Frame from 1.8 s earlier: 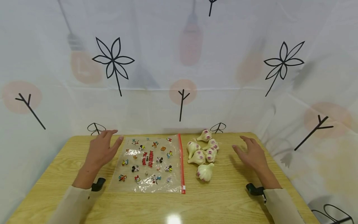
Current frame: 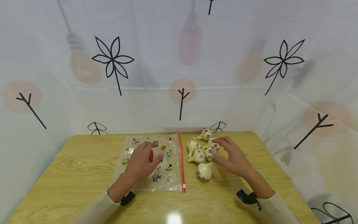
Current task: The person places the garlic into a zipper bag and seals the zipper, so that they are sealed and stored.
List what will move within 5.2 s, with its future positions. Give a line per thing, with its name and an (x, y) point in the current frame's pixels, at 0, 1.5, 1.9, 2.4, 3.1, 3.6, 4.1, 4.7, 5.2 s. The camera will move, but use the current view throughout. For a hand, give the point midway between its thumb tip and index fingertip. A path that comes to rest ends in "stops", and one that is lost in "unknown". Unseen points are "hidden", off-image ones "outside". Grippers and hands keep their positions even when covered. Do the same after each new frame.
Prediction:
left hand: (165, 151) (188, 161) (192, 166) (193, 168) (193, 172) (194, 175) (192, 177) (191, 180) (189, 182)
right hand: (217, 149) (207, 168) (206, 169) (205, 170) (196, 170) (193, 164) (191, 162) (189, 165) (186, 166)

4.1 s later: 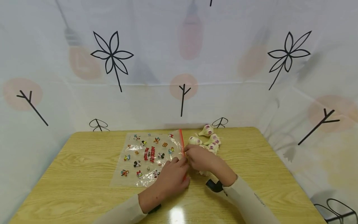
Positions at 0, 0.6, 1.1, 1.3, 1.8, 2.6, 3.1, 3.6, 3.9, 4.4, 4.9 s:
left hand: (194, 173) (193, 176) (191, 178) (190, 177) (188, 175) (182, 178) stops
right hand: (193, 159) (190, 161) (188, 163) (187, 163) (187, 162) (187, 163) (189, 163) (197, 165) (199, 165) (204, 169) (205, 170)

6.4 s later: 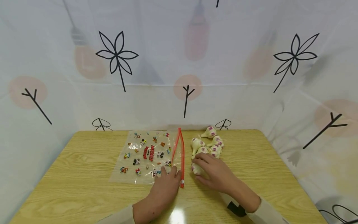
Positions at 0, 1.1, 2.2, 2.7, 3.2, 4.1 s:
white garlic bulb: (197, 168) (184, 159) (178, 152) (173, 148) (170, 146) (169, 145)
right hand: (199, 170) (185, 161) (180, 151) (180, 148) stops

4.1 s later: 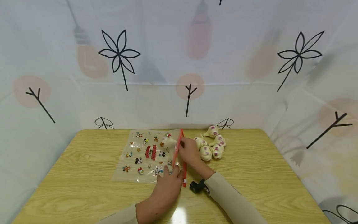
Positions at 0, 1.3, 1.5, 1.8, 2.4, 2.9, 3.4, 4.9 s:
white garlic bulb: (206, 153) (206, 153) (206, 153) (206, 153) (206, 153) (206, 153) (206, 153) (197, 155)
right hand: (184, 147) (185, 151) (185, 152) (187, 153) (190, 156) (196, 156) (199, 155) (202, 157)

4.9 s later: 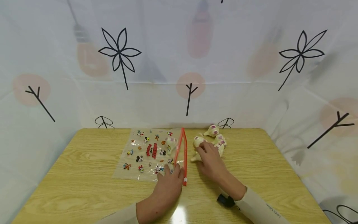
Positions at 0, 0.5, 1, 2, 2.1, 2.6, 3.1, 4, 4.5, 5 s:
white garlic bulb: (172, 143) (172, 143) (172, 143) (172, 143) (172, 143) (172, 143) (172, 143) (165, 139) (160, 138) (158, 136)
white garlic bulb: (199, 156) (197, 156) (195, 156) (189, 154) (188, 154) (184, 152) (180, 151) (173, 148) (170, 145) (167, 143)
right hand: (203, 155) (199, 157) (197, 156) (190, 154) (190, 154) (187, 152) (184, 152) (184, 150) stops

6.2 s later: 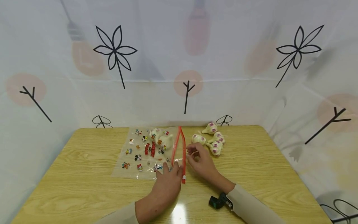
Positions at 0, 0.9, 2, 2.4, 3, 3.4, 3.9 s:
right hand: (191, 153) (208, 150) (219, 144) (219, 147) (219, 147) (219, 148) (214, 150)

